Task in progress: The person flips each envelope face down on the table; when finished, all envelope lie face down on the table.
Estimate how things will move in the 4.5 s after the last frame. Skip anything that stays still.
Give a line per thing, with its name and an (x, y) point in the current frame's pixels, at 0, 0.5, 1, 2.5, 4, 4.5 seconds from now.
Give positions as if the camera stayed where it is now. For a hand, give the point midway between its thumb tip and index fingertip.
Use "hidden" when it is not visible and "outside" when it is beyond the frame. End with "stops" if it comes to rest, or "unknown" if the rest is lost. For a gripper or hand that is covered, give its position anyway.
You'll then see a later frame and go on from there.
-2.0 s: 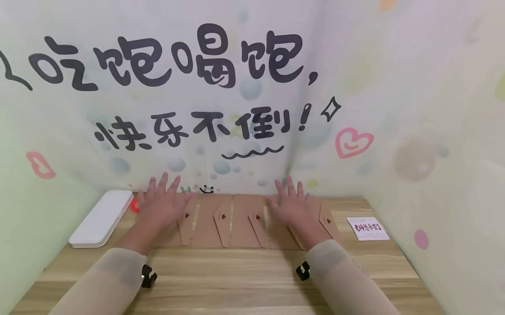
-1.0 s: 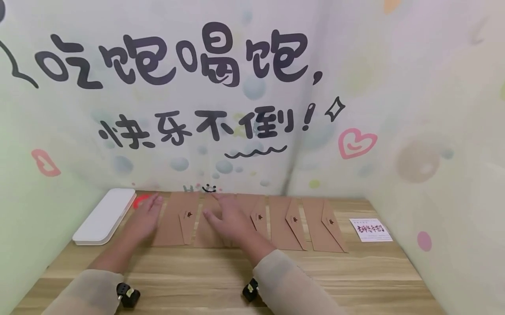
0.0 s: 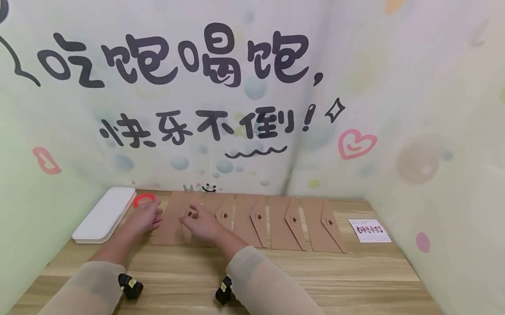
left hand: (157, 198) (156, 201) (164, 201) (170, 207) (199, 200) (202, 205)
right hand: (184, 208) (181, 211) (175, 213) (185, 208) (225, 199) (230, 205)

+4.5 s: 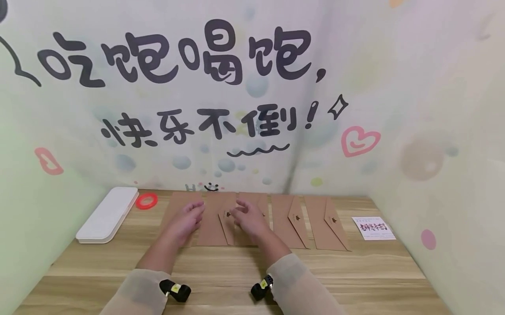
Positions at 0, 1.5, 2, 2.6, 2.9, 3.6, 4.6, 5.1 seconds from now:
left hand: (204, 205) (222, 200) (213, 200) (204, 203) (203, 206) (202, 208) (232, 197) (237, 203)
right hand: (233, 204) (222, 202) (218, 210) (229, 207) (230, 206) (233, 205) (271, 194) (275, 200)

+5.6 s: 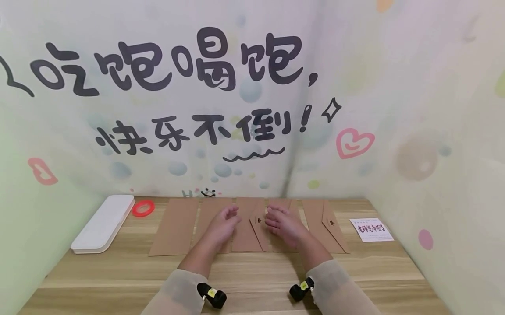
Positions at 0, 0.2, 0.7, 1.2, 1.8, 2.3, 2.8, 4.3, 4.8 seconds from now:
left hand: (239, 212) (239, 211) (242, 213) (251, 215) (256, 212) (254, 212) (243, 207) (249, 214) (276, 213)
right hand: (267, 208) (268, 208) (268, 207) (261, 208) (255, 208) (255, 209) (255, 214) (275, 201) (305, 204)

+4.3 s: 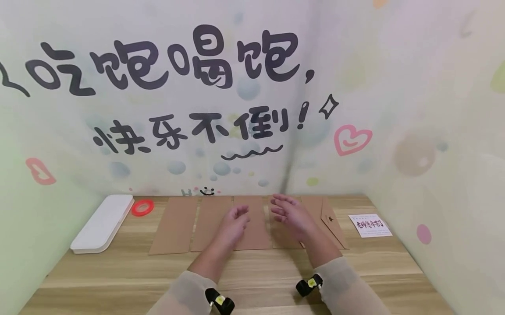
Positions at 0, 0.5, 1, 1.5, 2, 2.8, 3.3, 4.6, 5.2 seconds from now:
brown paper envelope: (283, 225) (283, 225) (283, 225) (288, 223) (291, 220) (293, 218) (289, 219) stops
left hand: (248, 211) (274, 210) (276, 207) (280, 208) (290, 209) (301, 212) (295, 211) (277, 219) (283, 218)
right hand: (274, 199) (304, 202) (307, 208) (306, 208) (307, 205) (296, 207) (292, 209) unknown

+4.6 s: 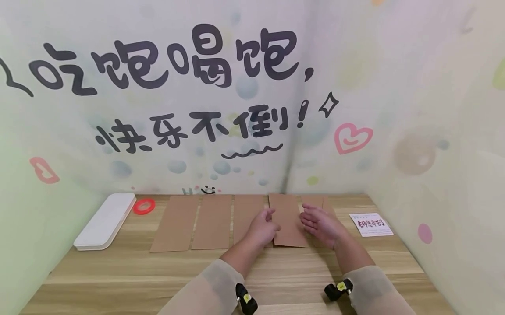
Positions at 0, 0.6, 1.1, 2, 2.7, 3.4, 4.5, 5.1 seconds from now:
left hand: (277, 217) (283, 217) (306, 221) (321, 223) (323, 225) (334, 219) (324, 215) (318, 221)

